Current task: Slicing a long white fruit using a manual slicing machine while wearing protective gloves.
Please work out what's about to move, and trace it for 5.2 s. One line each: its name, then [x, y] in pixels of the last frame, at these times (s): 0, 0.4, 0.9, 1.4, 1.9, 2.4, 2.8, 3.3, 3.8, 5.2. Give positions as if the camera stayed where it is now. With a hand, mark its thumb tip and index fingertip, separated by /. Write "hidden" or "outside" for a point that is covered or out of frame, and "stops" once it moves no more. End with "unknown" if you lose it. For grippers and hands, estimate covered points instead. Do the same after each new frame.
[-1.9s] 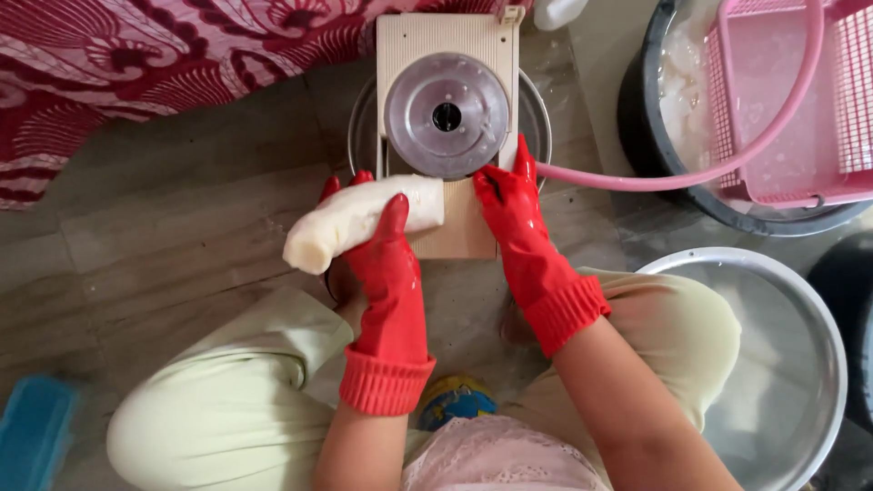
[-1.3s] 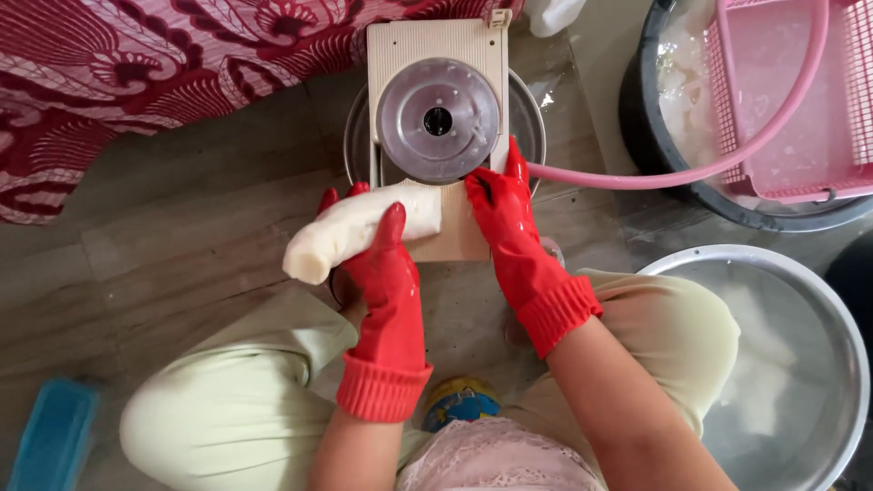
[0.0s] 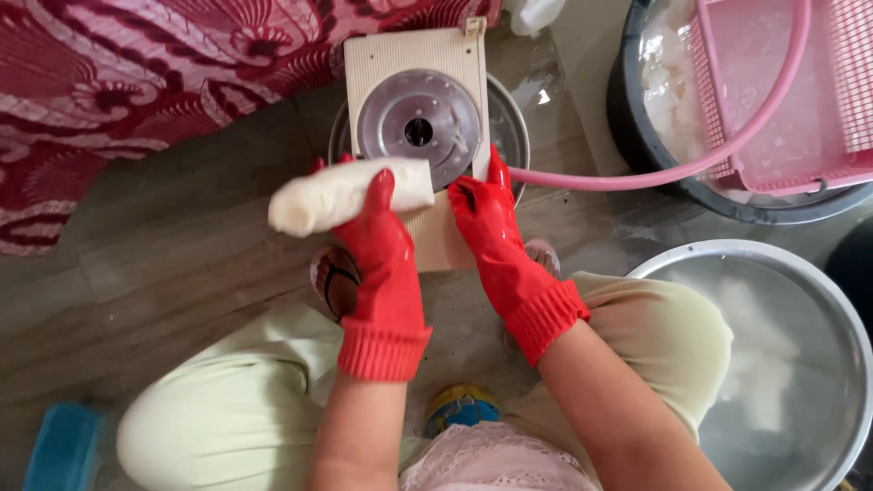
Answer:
long white peeled root: [351, 192] [344, 235] [349, 208] [350, 169] [353, 147] [355, 171] [346, 226] [343, 222] [339, 158] [320, 201]
left hand: [384, 162]/[334, 154] [389, 197]/[328, 211] [386, 166]/[336, 171] [385, 143]/[339, 136] [386, 116]/[337, 111] [387, 141]/[338, 136] [389, 200]/[333, 198] [379, 200]/[332, 200] [383, 136]/[333, 125] [347, 178]/[311, 180]
right hand: [456, 195]/[450, 177] [455, 193]/[449, 174] [452, 194]/[448, 175] [454, 196]/[450, 177] [454, 194]/[449, 175] [453, 194]/[451, 175] [454, 192]/[447, 172] [454, 189]/[448, 171] [457, 193]/[452, 181] [444, 211]/[456, 183]

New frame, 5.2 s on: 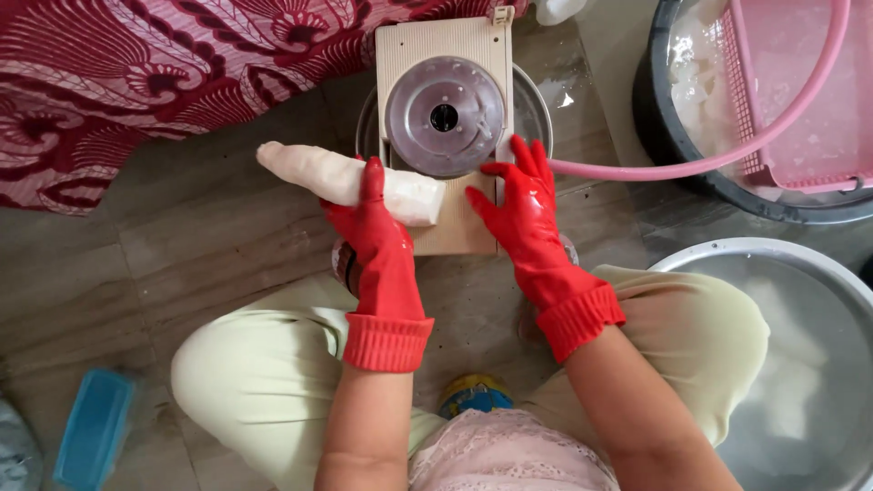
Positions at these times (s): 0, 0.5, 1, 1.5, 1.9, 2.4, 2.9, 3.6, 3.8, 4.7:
long white peeled root: [352, 181] [354, 180] [343, 194] [344, 161] [345, 201] [346, 181] [342, 141] [346, 172] [349, 175] [351, 155]
left hand: [379, 159]/[344, 162] [374, 158]/[344, 166] [361, 152]/[329, 174] [361, 120]/[325, 145] [353, 166]/[333, 183] [364, 150]/[330, 172] [365, 111]/[332, 136] [368, 138]/[323, 171] [370, 147]/[330, 161] [371, 121]/[329, 142]
right hand: [470, 197]/[484, 170] [474, 172]/[473, 152] [471, 185]/[466, 168] [468, 183]/[474, 155] [465, 179]/[464, 165] [461, 176]/[466, 152] [464, 179]/[466, 161] [457, 164]/[495, 135] stops

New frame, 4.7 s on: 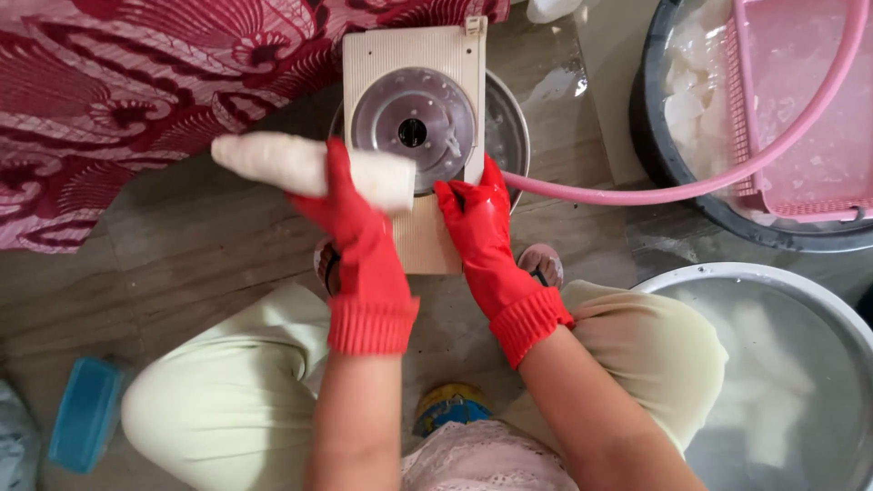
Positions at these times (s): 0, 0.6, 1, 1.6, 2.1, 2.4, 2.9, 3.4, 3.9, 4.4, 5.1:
long white peeled root: [316, 169] [314, 181] [320, 135] [311, 127] [318, 143] [319, 194] [330, 156] [339, 127] [324, 134] [373, 151] [377, 135]
left hand: [334, 136]/[295, 154] [336, 145]/[294, 173] [341, 102]/[300, 117] [337, 94]/[294, 117] [348, 113]/[297, 135] [354, 166]/[300, 185] [373, 135]/[316, 147] [366, 93]/[312, 116] [353, 108]/[304, 130] [345, 128]/[377, 120] [394, 132]/[397, 112]
right hand: [430, 182]/[465, 146] [429, 184]/[465, 144] [428, 183]/[464, 146] [427, 184]/[456, 152] [427, 185]/[453, 159] [430, 182]/[448, 168] [441, 180]/[469, 150] [447, 185]/[453, 178] [433, 185]/[461, 155] [466, 168]/[467, 161] [417, 189]/[457, 113]

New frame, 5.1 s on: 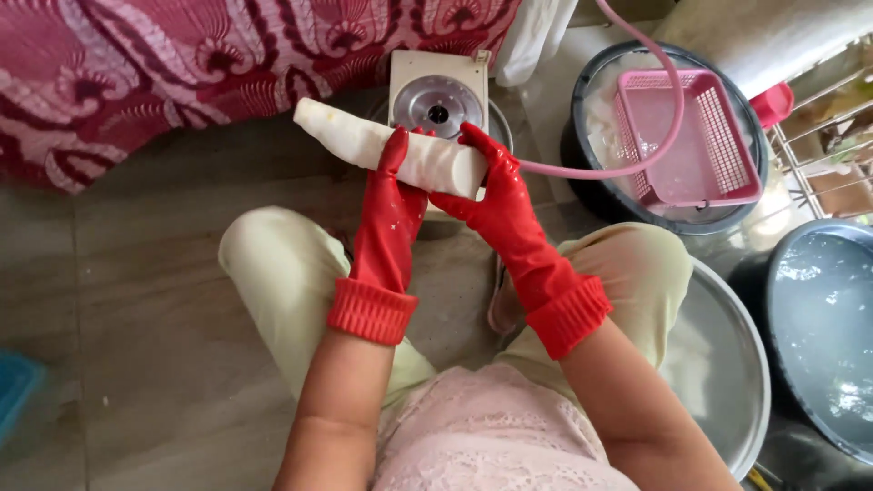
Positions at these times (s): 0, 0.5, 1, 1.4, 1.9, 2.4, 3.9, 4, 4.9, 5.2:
long white peeled root: [389, 150] [389, 172] [400, 184] [391, 192] [386, 213] [375, 214] [373, 162] [376, 205] [378, 150] [380, 229]
left hand: [405, 146]/[406, 126] [428, 164]/[404, 151] [439, 172]/[379, 149] [438, 180]/[381, 162] [431, 197]/[374, 182] [424, 206]/[378, 209] [418, 128]/[363, 132] [427, 167]/[377, 178] [420, 127]/[373, 128] [434, 197]/[376, 198]
right hand: [432, 200]/[467, 124] [441, 217]/[465, 144] [489, 184]/[502, 162] [488, 175]/[486, 158] [481, 181]/[475, 164] [475, 190]/[472, 174] [462, 188]/[486, 151] [473, 192]/[470, 179] stops

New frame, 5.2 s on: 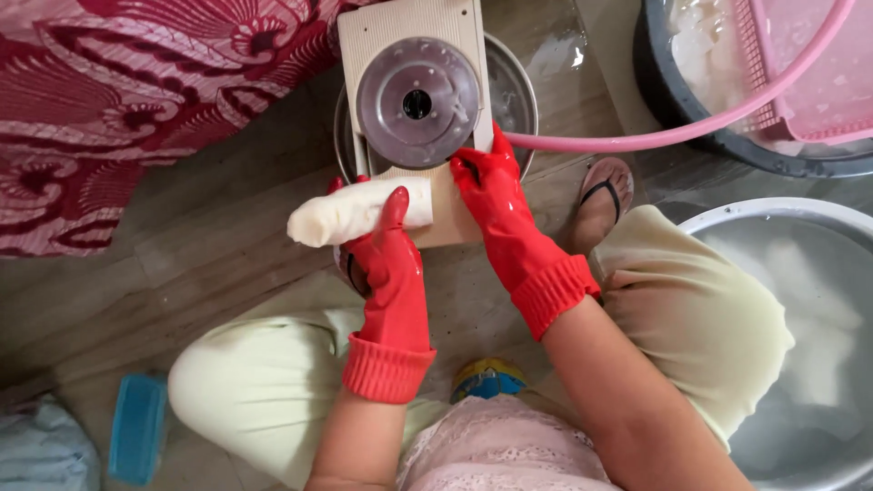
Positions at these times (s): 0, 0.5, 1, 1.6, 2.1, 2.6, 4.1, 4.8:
long white peeled root: [360, 209] [361, 203] [358, 183] [365, 199] [365, 187] [348, 128] [342, 177] [331, 183]
left hand: [409, 173]/[357, 178] [408, 185]/[354, 192] [408, 146]/[364, 171] [410, 183]/[359, 186] [409, 144]/[363, 166] [388, 101]/[343, 109] [365, 153]/[343, 151] [351, 148]/[328, 159]
right hand: [457, 168]/[452, 152] [459, 169]/[454, 152] [457, 165]/[452, 153] [461, 164]/[458, 150] [461, 166]/[457, 154] [453, 164]/[455, 152] [444, 197]/[444, 154] [452, 170]/[447, 158]

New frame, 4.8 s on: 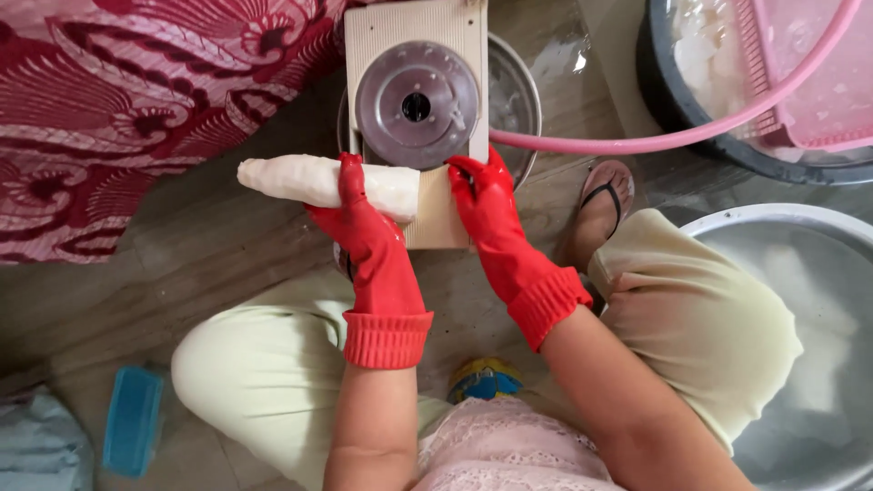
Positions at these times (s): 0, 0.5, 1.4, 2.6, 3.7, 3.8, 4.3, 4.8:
long white peeled root: [330, 184] [326, 140] [333, 153] [331, 135] [333, 138] [334, 123] [338, 131] [336, 149]
left hand: [351, 149]/[327, 160] [341, 112]/[317, 127] [350, 120]/[319, 140] [343, 94]/[318, 117] [349, 102]/[322, 125] [347, 82]/[318, 105] [353, 93]/[324, 120] [355, 119]/[322, 140]

